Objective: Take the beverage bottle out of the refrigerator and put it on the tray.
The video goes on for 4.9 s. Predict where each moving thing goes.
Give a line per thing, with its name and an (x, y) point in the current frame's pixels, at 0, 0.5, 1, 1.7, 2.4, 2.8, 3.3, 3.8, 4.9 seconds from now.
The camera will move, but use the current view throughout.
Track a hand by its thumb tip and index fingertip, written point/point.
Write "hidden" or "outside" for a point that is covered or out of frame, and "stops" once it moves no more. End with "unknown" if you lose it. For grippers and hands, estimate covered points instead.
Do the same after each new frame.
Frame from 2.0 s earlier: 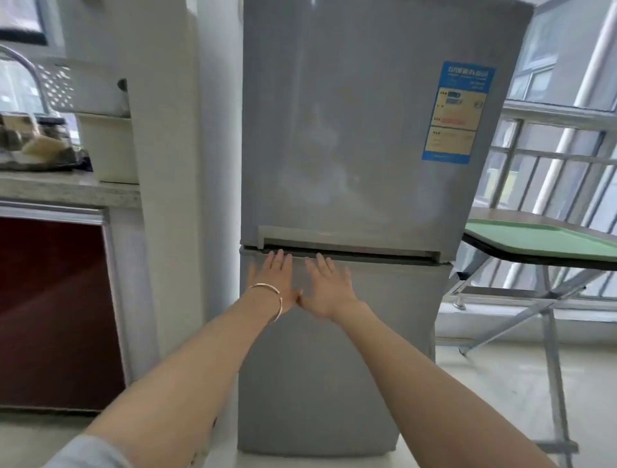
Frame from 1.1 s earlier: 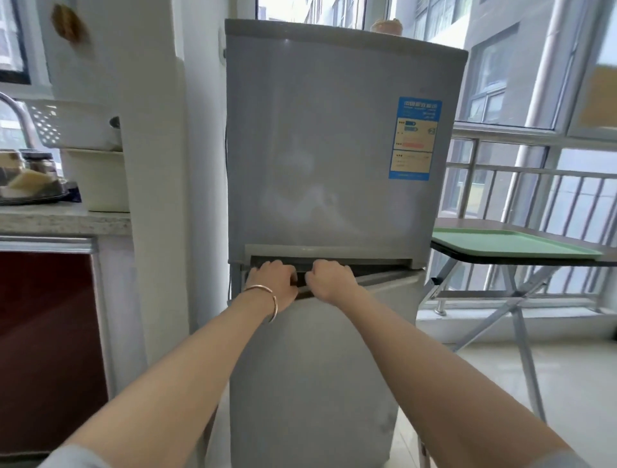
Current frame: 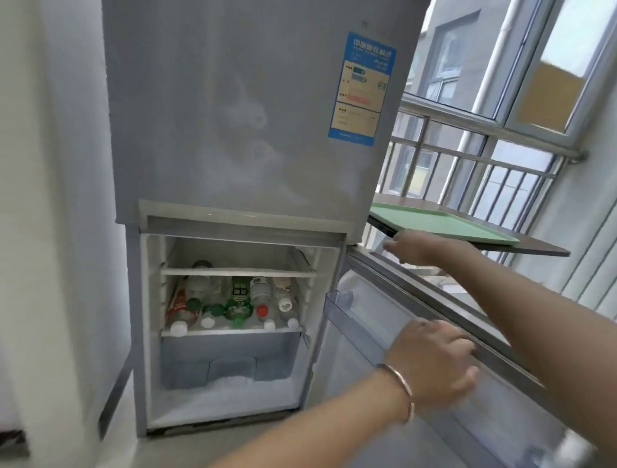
gray lower refrigerator door: (424, 405) (409, 372) stops
clear bottle with yellow label: (282, 290) (282, 290) (281, 290) (279, 291) (300, 291) (398, 226) (419, 168) (387, 176) (388, 177)
left hand: (480, 369)/(468, 349) (247, 292)/(243, 301) (254, 301)/(251, 309) (261, 308)/(261, 307) (314, 304)/(296, 279) (415, 225)/(394, 223) (426, 169)/(414, 175) (391, 180)/(373, 168) (269, 301)/(264, 305)
right hand: (387, 243)/(395, 253) (274, 294)/(275, 296) (266, 309)/(282, 301) (274, 304)/(285, 293) (311, 262)/(303, 243) (429, 212)/(433, 188) (410, 201)/(424, 174) (386, 195)/(394, 177) (278, 306)/(277, 312)

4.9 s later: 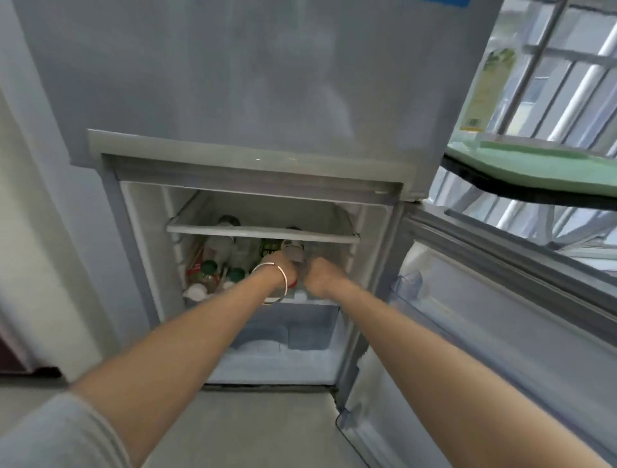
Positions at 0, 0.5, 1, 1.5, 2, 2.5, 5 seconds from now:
water bottle with red cap and red label: (293, 253) (291, 257) (275, 277) (307, 261) (601, 56) (570, 81) hidden
left hand: (292, 270)/(288, 274) (296, 271)/(290, 277) (263, 283)/(262, 281) (340, 174)/(317, 167) outside (566, 75)/(550, 79) (219, 262)/(198, 242)
right hand: (302, 278)/(303, 285) (309, 297)/(312, 261) (296, 310)/(298, 255) (281, 309)/(299, 237) (569, 112)/(567, 77) (548, 108)/(564, 93) (278, 299)/(277, 287)

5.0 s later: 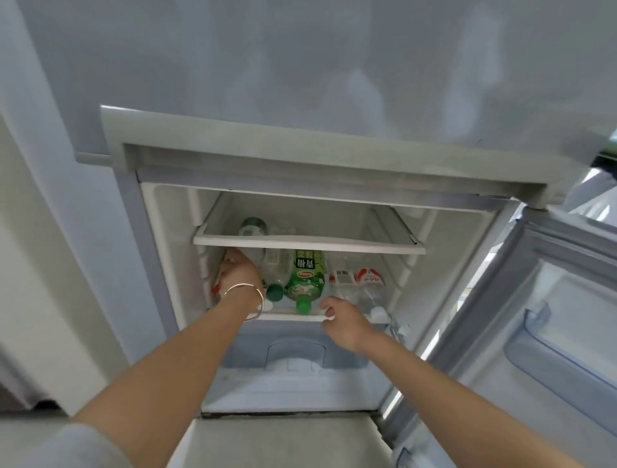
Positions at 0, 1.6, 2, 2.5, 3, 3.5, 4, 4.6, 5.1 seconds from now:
water bottle with green cap and green label: (246, 249) outside outside outside outside stops
unlabeled ribbed bottle with green cap: (277, 271) hidden hidden hidden hidden hidden (272, 265) (268, 267) (380, 277)
right hand: (326, 322)/(320, 305) outside outside outside outside (346, 288)/(348, 299) (316, 298)/(308, 286) (315, 311)/(311, 291) (371, 381)/(369, 306)

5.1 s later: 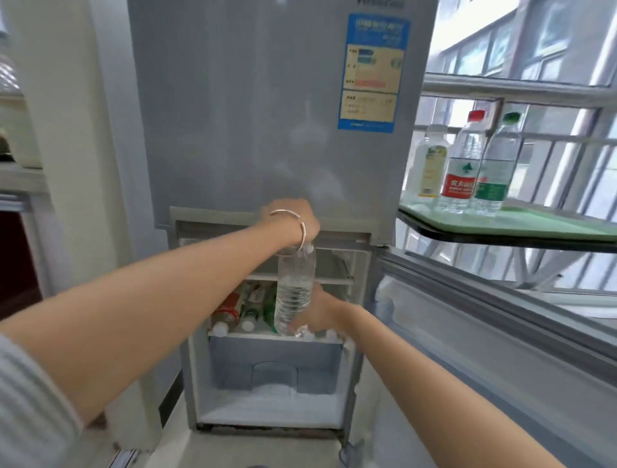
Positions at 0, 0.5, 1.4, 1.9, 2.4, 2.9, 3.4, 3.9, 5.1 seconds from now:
unlabeled ribbed bottle with green cap: (295, 285) (459, 170) (541, 167) (532, 166) (530, 173) stops
white-capped water bottle with red and white label: (331, 319) (331, 319) (331, 319) (331, 319) (331, 319) (330, 319) (329, 319) (332, 315) (456, 159)
left hand: (310, 223)/(302, 230) (560, 46)/(507, 73) (534, 168)/(522, 185) (535, 168)/(527, 185) (426, 168)/(420, 192) (308, 280)/(302, 302) (306, 309)/(301, 325) (308, 317)/(311, 313) (502, 131)/(444, 120)
right hand: (282, 333)/(296, 306) (436, 226)/(460, 195) (521, 194)/(563, 181) (543, 186)/(548, 176) (409, 205)/(407, 205) (303, 313)/(305, 313) (326, 338)/(337, 335) (322, 312)/(331, 309) (433, 237)/(471, 194)

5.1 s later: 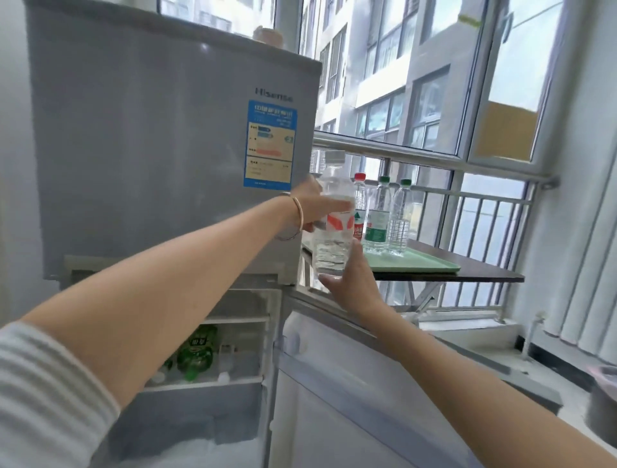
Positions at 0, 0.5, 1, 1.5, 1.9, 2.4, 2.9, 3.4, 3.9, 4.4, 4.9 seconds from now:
white-capped water bottle with red and white label: (334, 217) (344, 205) (333, 207) stops
white-capped water bottle with red and white label: (226, 361) (226, 361) (226, 361) (226, 361) (226, 361) (222, 358) (221, 348) (223, 349) (335, 237) (363, 212) (360, 209)
left hand: (354, 203)/(322, 188) (348, 214)/(342, 205) (339, 219)/(330, 210) (254, 259)/(258, 255) (194, 352)/(204, 352) (206, 380)/(210, 377) (210, 369)/(213, 355) (242, 324)/(232, 332) (366, 217)/(337, 228) (363, 221)/(363, 227) (361, 230)/(362, 240)
right hand: (318, 278)/(345, 243) (324, 248)/(346, 231) (327, 229)/(342, 224) (251, 280)/(260, 268) (206, 378)/(220, 351) (215, 380)/(237, 355) (225, 348)/(231, 339) (237, 301)/(246, 279) (312, 282)/(351, 243) (344, 240)/(370, 218) (352, 239)/(369, 223)

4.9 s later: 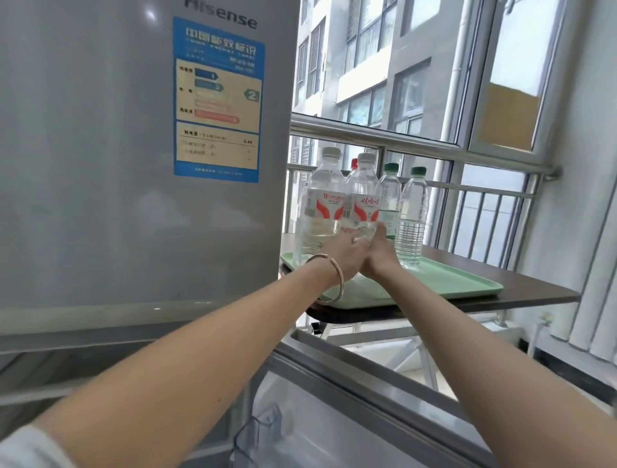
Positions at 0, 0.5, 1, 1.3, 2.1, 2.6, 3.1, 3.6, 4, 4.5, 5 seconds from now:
green plum tea bottle: (133, 411) (133, 411) (133, 411) (130, 408) (117, 424) outside (297, 260) (412, 223) (407, 227) (398, 226) (406, 220)
left hand: (367, 239)/(368, 253) (258, 275)/(253, 306) (131, 434)/(125, 446) (122, 447)/(122, 454) (108, 422)/(99, 440) (140, 365)/(96, 387) (322, 114)/(277, 165) (416, 261)/(386, 234) (380, 264)/(380, 251) (385, 274)/(385, 265) (361, 247)/(363, 253)
right hand: (352, 250)/(374, 227) (255, 293)/(262, 273) (119, 465)/(129, 459) outside/(156, 460) outside/(147, 459) outside/(147, 427) (274, 285)/(343, 240) (410, 228)/(434, 219) (397, 267)/(415, 237) (406, 258)/(406, 255) (369, 239)/(368, 233)

